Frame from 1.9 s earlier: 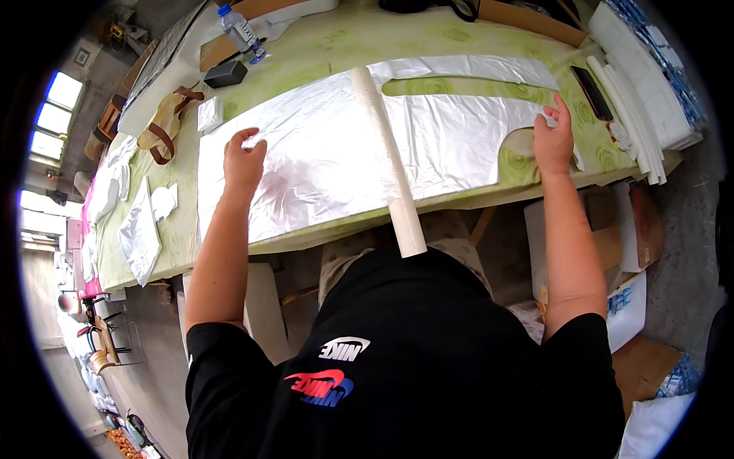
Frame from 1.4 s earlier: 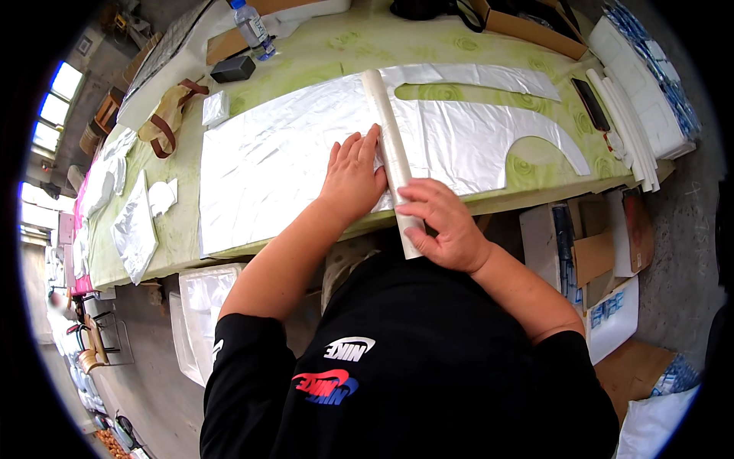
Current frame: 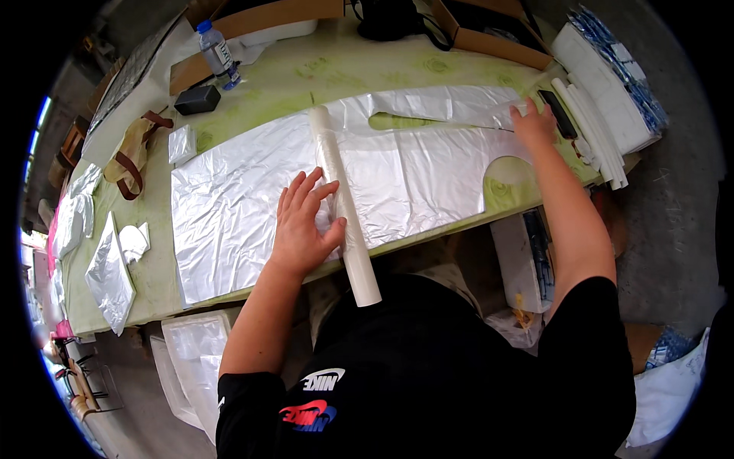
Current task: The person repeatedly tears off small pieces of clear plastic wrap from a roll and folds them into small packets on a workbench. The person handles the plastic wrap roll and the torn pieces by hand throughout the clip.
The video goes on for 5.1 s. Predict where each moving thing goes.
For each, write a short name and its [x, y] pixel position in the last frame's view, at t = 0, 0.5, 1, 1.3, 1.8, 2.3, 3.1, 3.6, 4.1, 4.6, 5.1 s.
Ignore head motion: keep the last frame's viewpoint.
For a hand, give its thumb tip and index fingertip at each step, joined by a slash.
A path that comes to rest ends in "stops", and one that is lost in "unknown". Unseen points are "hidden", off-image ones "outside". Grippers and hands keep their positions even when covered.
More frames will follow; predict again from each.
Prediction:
cream plastic roll tube: [342, 201] [345, 196] [333, 198] [306, 204] [259, 211] [203, 198] [218, 202] [336, 184] [406, 231] [379, 170] [394, 145]
thin translucent plastic sheet: [258, 209] [258, 209] [249, 209] [255, 210] [247, 214] [202, 196] [214, 188] [331, 167] [280, 135] [311, 206] [348, 202]
left hand: [337, 221]/[334, 186] [338, 217]/[334, 181] [318, 197]/[325, 188] [271, 177]/[271, 168] [226, 191]/[224, 184] [233, 216]/[204, 191] [217, 186]/[215, 175] [348, 168]/[324, 133] [291, 120]/[272, 113] [326, 190]/[318, 173] [329, 211]/[333, 197]
right hand: [509, 108]/[525, 96] [390, 164]/[392, 128] [324, 242]/[321, 220] [309, 277]/[307, 256] [328, 291]/[323, 282] [348, 292]/[345, 285] [351, 284]/[337, 256] [362, 271]/[367, 214] [483, 303]/[460, 265] [447, 216]/[437, 186] [448, 201]/[451, 173]

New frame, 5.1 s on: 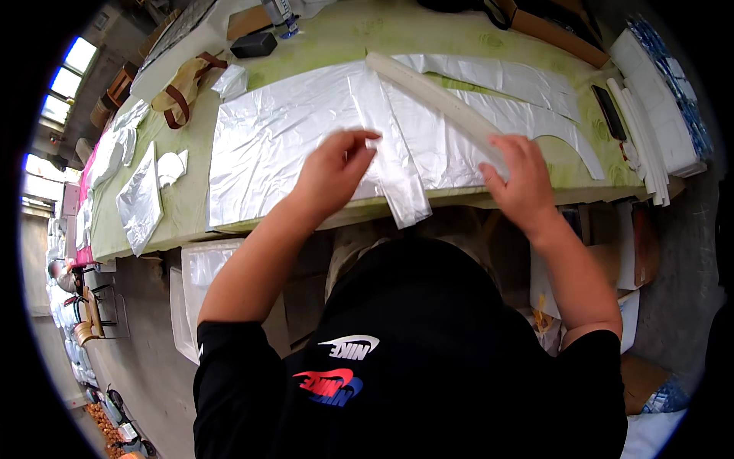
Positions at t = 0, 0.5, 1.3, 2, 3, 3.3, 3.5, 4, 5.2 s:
thin translucent plastic sheet: [389, 151] [397, 156] [397, 173] [398, 145] [404, 149] [409, 190] [412, 199] [418, 183] [423, 159]
left hand: [367, 153]/[374, 141] [409, 159]/[402, 119] [389, 198]/[395, 173] [396, 186]/[389, 131] [412, 186]/[406, 126] [395, 225]/[420, 174] [384, 219]/[421, 185] [391, 189]/[401, 179] [406, 211]/[412, 181]
right hand: [487, 164]/[493, 136] [408, 213]/[408, 227] [418, 193]/[419, 175] [407, 148]/[414, 152] [405, 145]/[414, 138] [418, 209]/[421, 183] [439, 213]/[435, 191] [439, 207]/[434, 193] [429, 156]/[428, 134]

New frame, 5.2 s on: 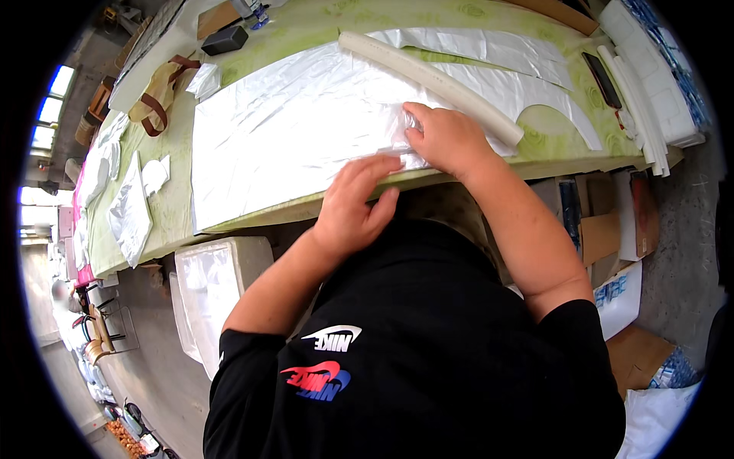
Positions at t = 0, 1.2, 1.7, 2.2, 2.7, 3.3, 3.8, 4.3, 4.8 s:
thin translucent plastic sheet: [405, 138] [409, 193] [407, 206] [406, 212] [413, 195] [426, 196] [425, 193] [383, 161] [385, 167]
left hand: [391, 195]/[395, 162] [330, 163]/[387, 147] [360, 173]/[390, 161] [372, 174]/[397, 164] [392, 186]/[411, 176] [405, 197]/[429, 196] [417, 205]/[428, 199] [380, 178]/[390, 166] [384, 180]/[391, 166]
right hand: [412, 134]/[409, 112] [438, 220]/[421, 213] [435, 228]/[417, 227] [435, 232]/[418, 231] [441, 211]/[430, 203] [442, 180]/[435, 167] [439, 177]/[440, 152] [406, 206]/[411, 158] [413, 189]/[419, 174]

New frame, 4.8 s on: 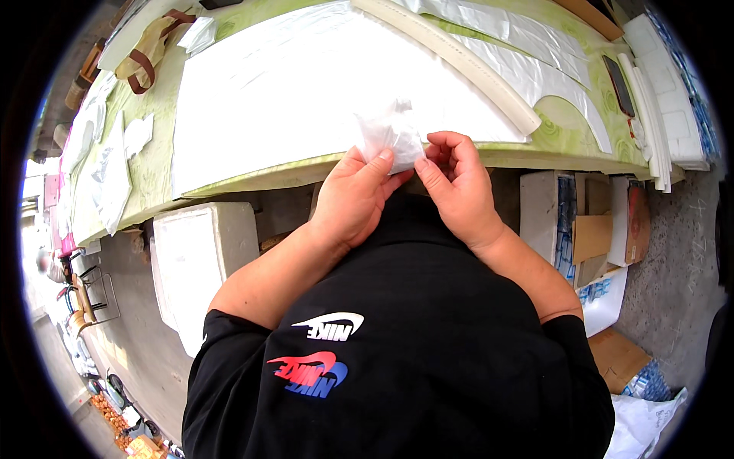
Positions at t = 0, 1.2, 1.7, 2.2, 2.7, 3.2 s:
thin translucent plastic sheet: [389, 135] [404, 138] [411, 139] [274, 55] [235, 25] [237, 25]
left hand: [387, 150]/[395, 136] [384, 148]/[377, 118] [391, 159]/[380, 145] [266, 72]/[265, 51] [228, 33]/[231, 18] [244, 25]/[243, 14]
right hand: [418, 163]/[425, 148] [424, 161]/[428, 166] [426, 164]/[432, 166] [428, 153]/[431, 143] [418, 154]/[421, 145] [419, 151]/[421, 142]

